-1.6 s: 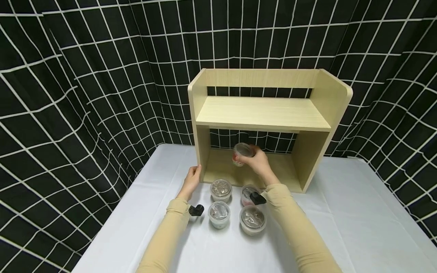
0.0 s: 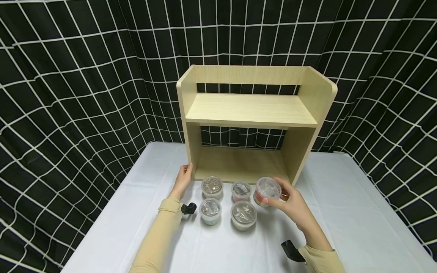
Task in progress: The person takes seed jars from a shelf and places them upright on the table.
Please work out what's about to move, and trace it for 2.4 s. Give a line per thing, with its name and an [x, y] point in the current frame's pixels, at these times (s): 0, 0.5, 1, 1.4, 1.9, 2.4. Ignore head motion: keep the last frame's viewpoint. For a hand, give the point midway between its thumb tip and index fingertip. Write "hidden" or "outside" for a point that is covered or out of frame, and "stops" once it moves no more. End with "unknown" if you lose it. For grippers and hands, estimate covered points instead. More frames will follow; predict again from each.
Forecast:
clear plastic seed jar with red label: [266, 192] [275, 205] [277, 213] [275, 215] stops
right hand: [273, 188] [280, 201] [282, 209] [281, 212] [278, 212] [276, 212]

